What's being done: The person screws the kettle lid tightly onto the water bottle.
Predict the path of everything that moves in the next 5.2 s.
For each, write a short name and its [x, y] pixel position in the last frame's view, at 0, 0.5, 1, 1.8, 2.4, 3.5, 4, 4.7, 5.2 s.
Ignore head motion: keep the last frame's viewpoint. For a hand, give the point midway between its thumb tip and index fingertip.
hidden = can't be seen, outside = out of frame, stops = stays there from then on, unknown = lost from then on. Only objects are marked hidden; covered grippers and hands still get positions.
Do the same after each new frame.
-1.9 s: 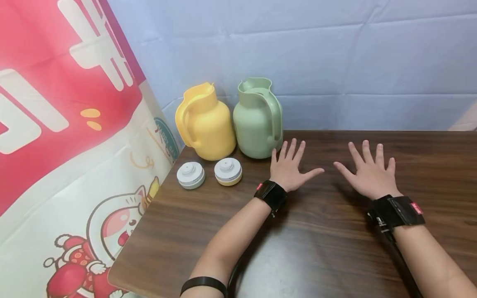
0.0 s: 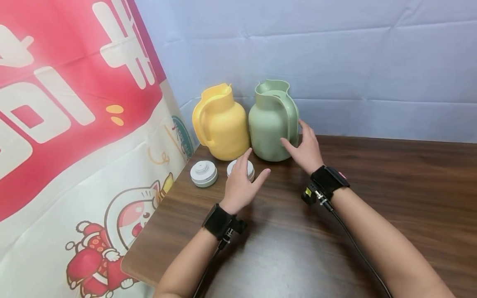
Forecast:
green thermos jug: [273, 123] [273, 123] [277, 128] [293, 146] [302, 158] [323, 184] [329, 192] [332, 198] [331, 199]
left hand: [265, 158] [267, 158] [266, 158] [274, 151] [275, 141] [295, 174] [304, 184] [302, 192] [249, 170]
right hand: [297, 129] [295, 125] [298, 134] [323, 156] [340, 161] [371, 183] [378, 190] [383, 196] [384, 196]

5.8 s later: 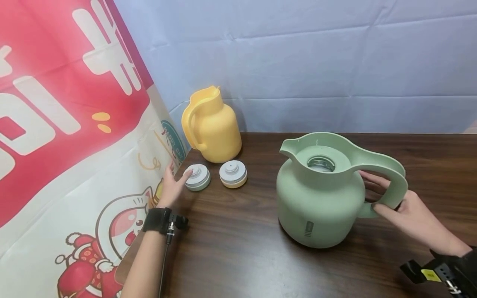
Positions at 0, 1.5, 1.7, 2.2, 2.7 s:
green jug lid with white underside: [198, 177] [198, 179] [197, 178] [202, 171] [221, 164]
left hand: [186, 164] [199, 175] [200, 177] [206, 169] [223, 158]

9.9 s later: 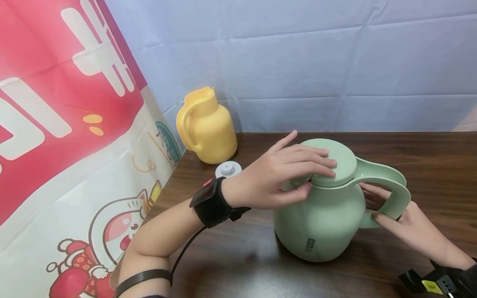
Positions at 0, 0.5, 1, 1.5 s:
left hand: [325, 179] [309, 171] [307, 162] [302, 155]

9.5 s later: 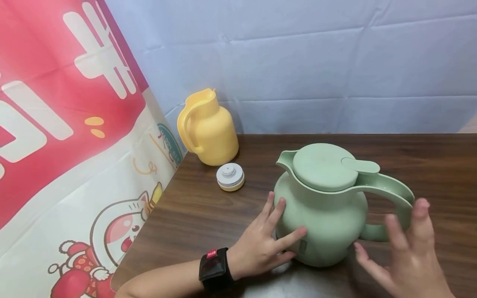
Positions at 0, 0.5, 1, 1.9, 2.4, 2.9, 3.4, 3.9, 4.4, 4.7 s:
green thermos jug: [322, 211] [339, 195] [362, 173] [383, 141] [389, 132] [391, 128] [391, 124] stops
green jug lid with white underside: [325, 166] [347, 152] [372, 130] [394, 97] [400, 89] [403, 83] [404, 79] stops
left hand: [306, 240] [325, 227] [344, 199] [362, 166] [367, 156] [377, 157] [382, 158] [387, 155] [374, 156] [340, 160]
right hand: [387, 230] [339, 227] [359, 195] [378, 156] [382, 145] [383, 138] [388, 135] [396, 132] [388, 142] [366, 164]

